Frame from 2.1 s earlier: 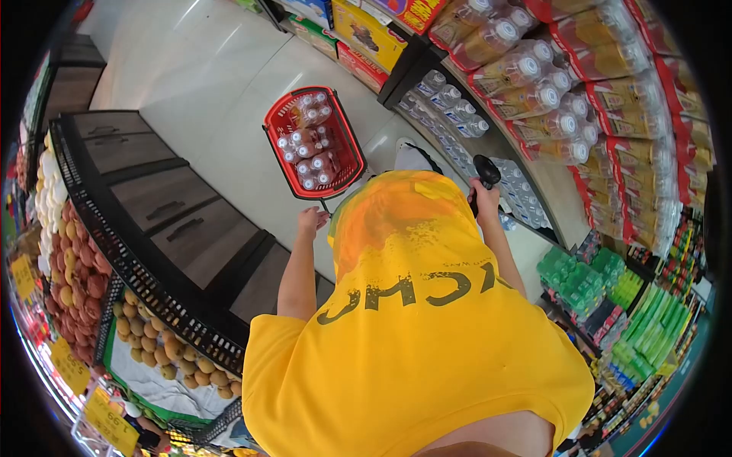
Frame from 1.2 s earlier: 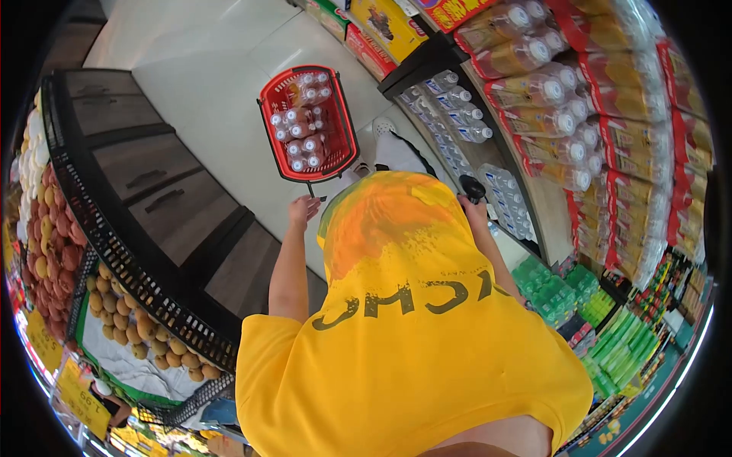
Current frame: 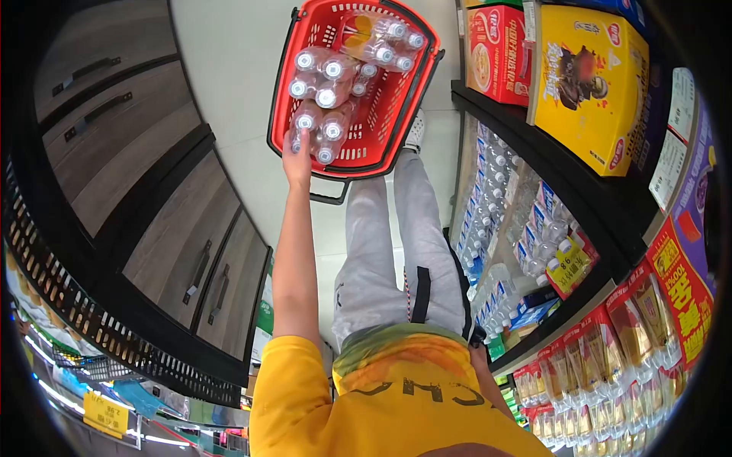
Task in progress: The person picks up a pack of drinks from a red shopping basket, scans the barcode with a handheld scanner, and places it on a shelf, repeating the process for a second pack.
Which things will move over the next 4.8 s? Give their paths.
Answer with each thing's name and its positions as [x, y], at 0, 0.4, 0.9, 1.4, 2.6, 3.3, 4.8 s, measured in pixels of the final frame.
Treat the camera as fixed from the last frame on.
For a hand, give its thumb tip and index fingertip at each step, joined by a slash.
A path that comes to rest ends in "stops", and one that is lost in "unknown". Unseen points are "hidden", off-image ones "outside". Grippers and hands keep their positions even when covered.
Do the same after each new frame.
black handheld barcode scanner: [477, 337] [475, 331] [472, 328] [474, 324] outside outside [507, 452]
shrink-wrapped four-pack of yellow drinks: [317, 133] [318, 130] [321, 134] [354, 141] outside outside [523, 433]
left hand: [307, 130]/[293, 128] [313, 125]/[303, 122] [299, 106]/[301, 128] [346, 141]/[346, 163] outside outside [527, 422]/[523, 419]
right hand: [465, 343]/[466, 342] [462, 337]/[462, 331] [461, 333]/[460, 328] [462, 326]/[461, 322] outside outside [501, 453]/[506, 446]

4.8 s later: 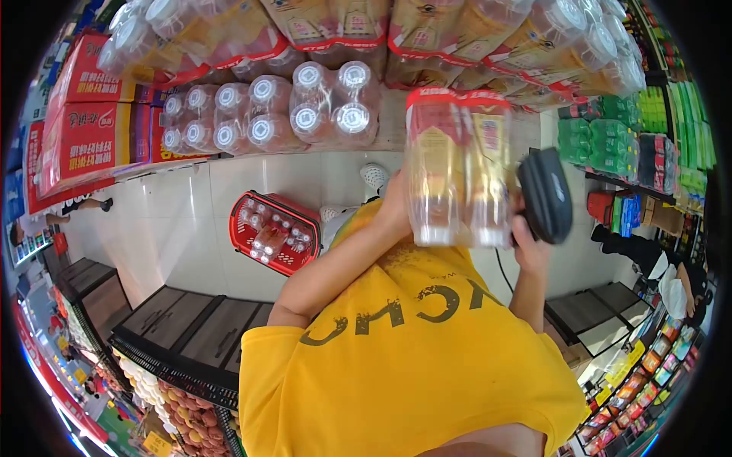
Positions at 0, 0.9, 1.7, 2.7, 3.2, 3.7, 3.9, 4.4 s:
black handheld barcode scanner: [544, 197] [479, 121] [472, 122] [465, 159] [440, 185] [412, 216] [436, 212] [380, 210]
shrink-wrapped four-pack of yellow drinks: [459, 168] [428, 110] [421, 110] stops
left hand: [426, 165]/[441, 163] [388, 152]/[396, 150] [349, 166]/[359, 158] [328, 195]/[338, 188] [295, 232]/[304, 223] [271, 267]/[284, 261] [259, 266]/[274, 259] [255, 253]/[258, 261]
right hand: [512, 222]/[515, 200] [465, 124]/[463, 125] [455, 125]/[453, 124] [449, 169]/[452, 165] [427, 202]/[432, 196] [412, 236]/[420, 227] [437, 231]/[444, 222] [383, 227]/[387, 222]

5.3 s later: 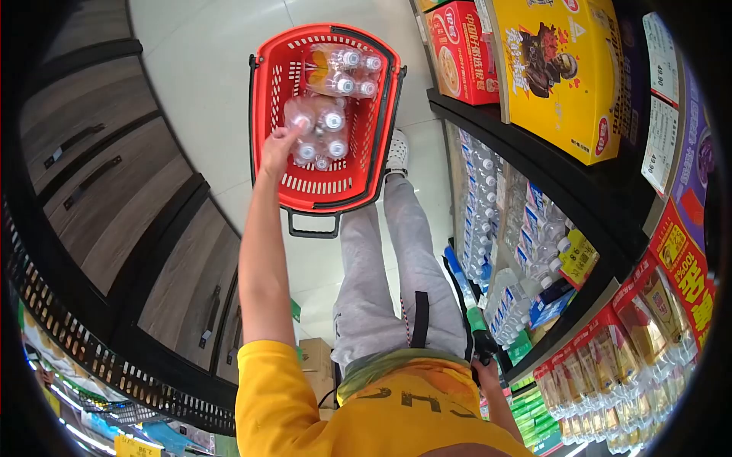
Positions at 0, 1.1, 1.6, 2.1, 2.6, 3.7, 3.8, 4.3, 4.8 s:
black handheld barcode scanner: [484, 346] [586, 454] hidden hidden outside [543, 423] [542, 418] [542, 413] [502, 407]
shrink-wrapped four-pack of yellow drinks: [317, 128] outside outside outside [485, 429] [549, 391] stops
left hand: [300, 127]/[294, 137] outside outside outside outside/[521, 448] [543, 399]/[529, 395] [538, 402]/[529, 395] [550, 394]/[551, 384] [383, 326]/[380, 322]
right hand: [472, 360]/[476, 356] outside/[555, 449] unknown

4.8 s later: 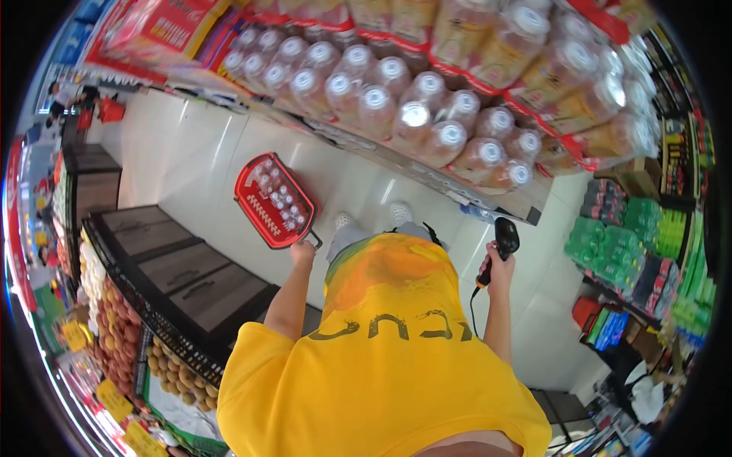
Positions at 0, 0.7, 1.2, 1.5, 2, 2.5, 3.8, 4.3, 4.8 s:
black handheld barcode scanner: [504, 239] [359, 215] [382, 222] [390, 198] [410, 184] [412, 180] [362, 174] [373, 181] [251, 163]
shrink-wrapped four-pack of yellow drinks: [267, 176] [267, 176] [267, 176] [267, 176] [267, 176] [267, 176] [267, 176] [257, 174] [194, 208]
left hand: [306, 242]/[311, 244] [277, 275]/[282, 276] [271, 256]/[278, 255] [272, 250]/[278, 250] [283, 227]/[288, 230] [283, 225]/[289, 228] [248, 184]/[249, 186] [251, 169]/[255, 175] [185, 208]/[189, 213]
right hand: [488, 245]/[492, 244] [352, 233]/[362, 229] [374, 234]/[387, 234] [386, 211]/[395, 211] [407, 198]/[414, 199] [408, 192]/[415, 192] [362, 187]/[366, 181] [370, 191]/[376, 189] [251, 175]/[257, 175]

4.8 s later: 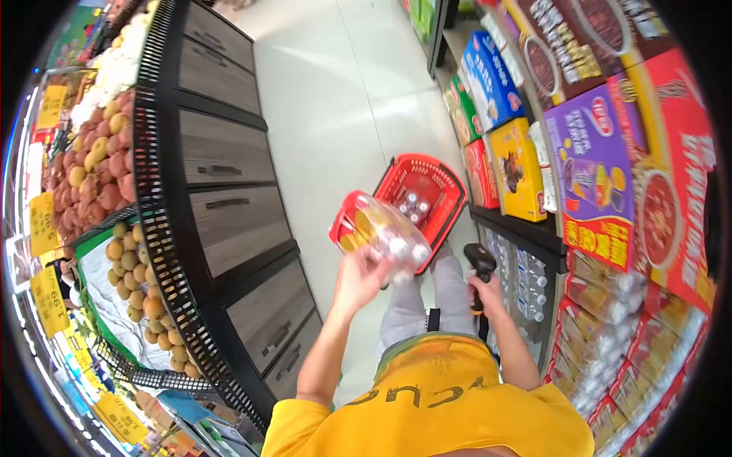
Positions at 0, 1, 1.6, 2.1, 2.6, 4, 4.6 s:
black handheld barcode scanner: [479, 263] [519, 348] [580, 434] [583, 444] [562, 434] hidden [668, 388]
shrink-wrapped four-pack of yellow drinks: [380, 234] [442, 371] [496, 399] [519, 424] [538, 380] [665, 322] [663, 323]
left hand: [393, 261]/[386, 265] [411, 383]/[435, 373] [532, 397]/[536, 379] [554, 423]/[563, 402] [580, 365]/[577, 369] [667, 315]/[641, 314] [628, 363]/[621, 322]
right hand: [470, 279]/[471, 280] [503, 369]/[493, 347] [554, 453]/[575, 431] outside/[568, 453] [538, 437]/[553, 429] [667, 386]/[663, 379] [663, 385]/[661, 380]

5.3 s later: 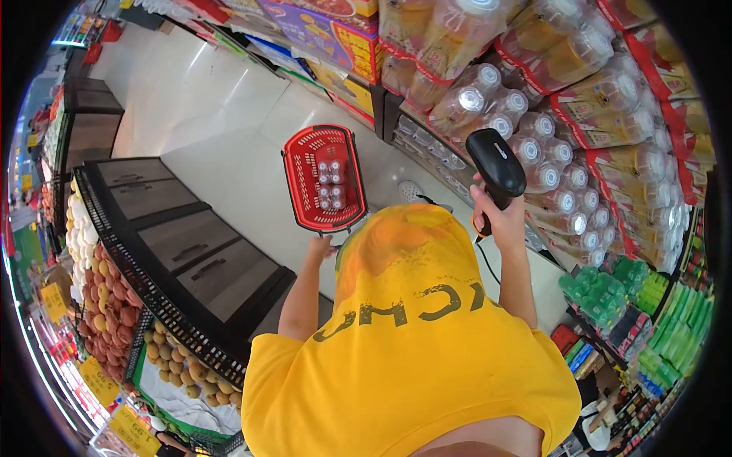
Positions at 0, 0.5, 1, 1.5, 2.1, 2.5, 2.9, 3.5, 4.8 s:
black handheld barcode scanner: [495, 167] [465, 167] [472, 169] [468, 167] [444, 169] [422, 181] [393, 188] [382, 207] [400, 197]
left hand: [331, 233]/[331, 238] [328, 227]/[332, 230] [336, 243]/[337, 246] [342, 241]/[343, 244] [337, 246]/[338, 249] [325, 244]/[327, 247] [314, 253]/[319, 254] [321, 201]/[327, 207] [337, 187]/[328, 195]
right hand: [475, 191]/[479, 179] [451, 192]/[452, 184] [460, 192]/[461, 185] [459, 192]/[459, 182] [437, 197]/[444, 190] [416, 207]/[423, 199] [392, 210]/[400, 199] [382, 220]/[388, 215] [396, 210]/[402, 209]

